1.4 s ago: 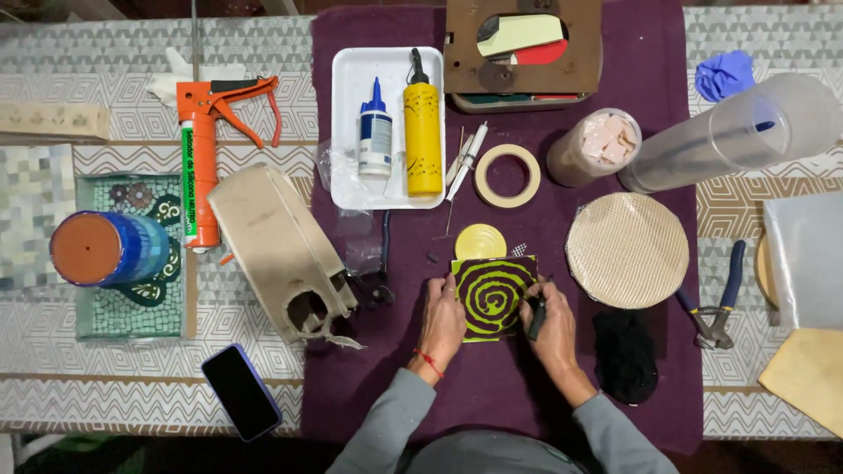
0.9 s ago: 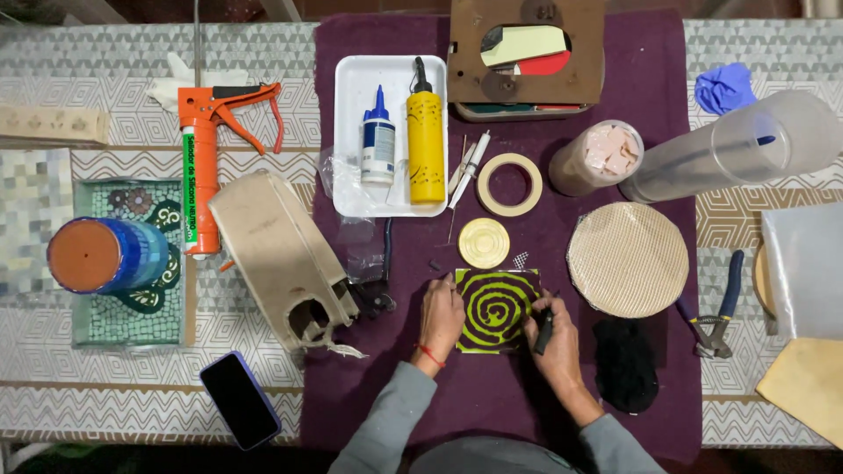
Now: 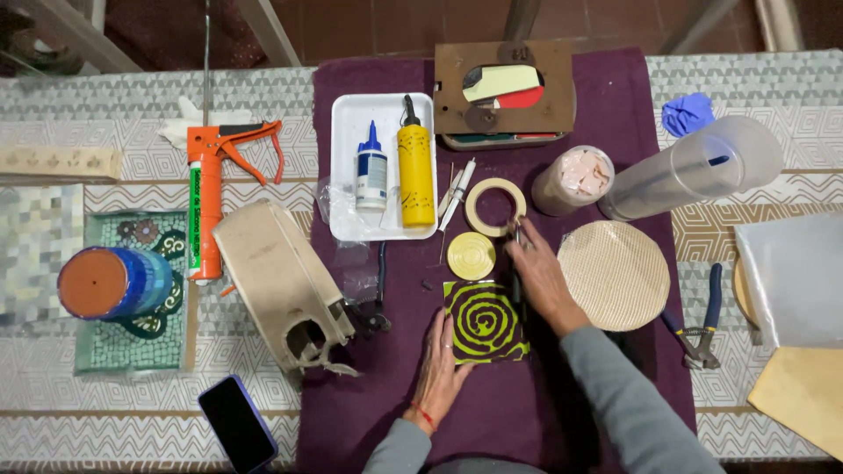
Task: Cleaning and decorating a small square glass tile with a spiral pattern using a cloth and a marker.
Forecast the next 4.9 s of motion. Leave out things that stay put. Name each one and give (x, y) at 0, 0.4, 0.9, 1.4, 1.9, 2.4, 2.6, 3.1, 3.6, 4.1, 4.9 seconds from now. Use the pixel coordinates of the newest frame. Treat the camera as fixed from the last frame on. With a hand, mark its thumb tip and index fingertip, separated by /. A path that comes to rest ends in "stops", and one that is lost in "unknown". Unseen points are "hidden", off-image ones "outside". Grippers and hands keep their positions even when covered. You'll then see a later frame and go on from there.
roll of beige masking tape: (495, 207) (504, 214) (501, 318) (494, 314) (500, 313) (495, 315) (498, 314) (500, 315) (582, 290) (638, 262) (636, 259)
black marker: (519, 237) (523, 270) (527, 361) (540, 361) (542, 351) (533, 344) (536, 338) (543, 339) (619, 336) (692, 303) (679, 296)
round yellow lid: (472, 255) (472, 255) (432, 260) (435, 238) stops
left hand: (473, 360)/(451, 313) (465, 367)/(435, 314) (444, 308)/(454, 273) (477, 353)/(461, 290) (485, 350)/(459, 295) (468, 331)/(452, 310) (475, 324)/(452, 308) (479, 326)/(460, 301) (555, 293)/(562, 270) (602, 269)/(606, 243) (612, 272)/(604, 244)
right hand: (513, 251)/(508, 238) (519, 253)/(515, 250) (514, 359)/(517, 357) (528, 343)/(536, 342) (522, 331)/(537, 332) (521, 331)/(535, 328) (523, 322)/(536, 322) (525, 323)/(547, 321) (600, 309)/(625, 317) (674, 273)/(696, 283) (666, 274)/(698, 282)

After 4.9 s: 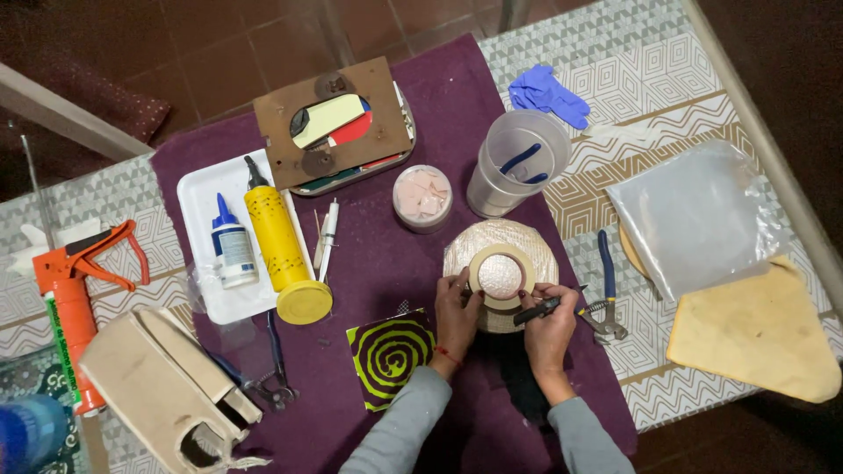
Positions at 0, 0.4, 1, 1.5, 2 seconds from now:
roll of beige masking tape: (501, 275) (500, 279) (390, 381) stops
black marker: (537, 309) (526, 308) (429, 408) stops
left hand: (481, 295)/(467, 268) (480, 296)/(466, 270) (371, 430)/(362, 387) (380, 434)/(362, 390) (372, 434)/(366, 391)
right hand: (521, 289)/(550, 290) (517, 293)/(538, 295) (417, 396)/(430, 392) (408, 392)/(424, 390) (412, 391)/(429, 387)

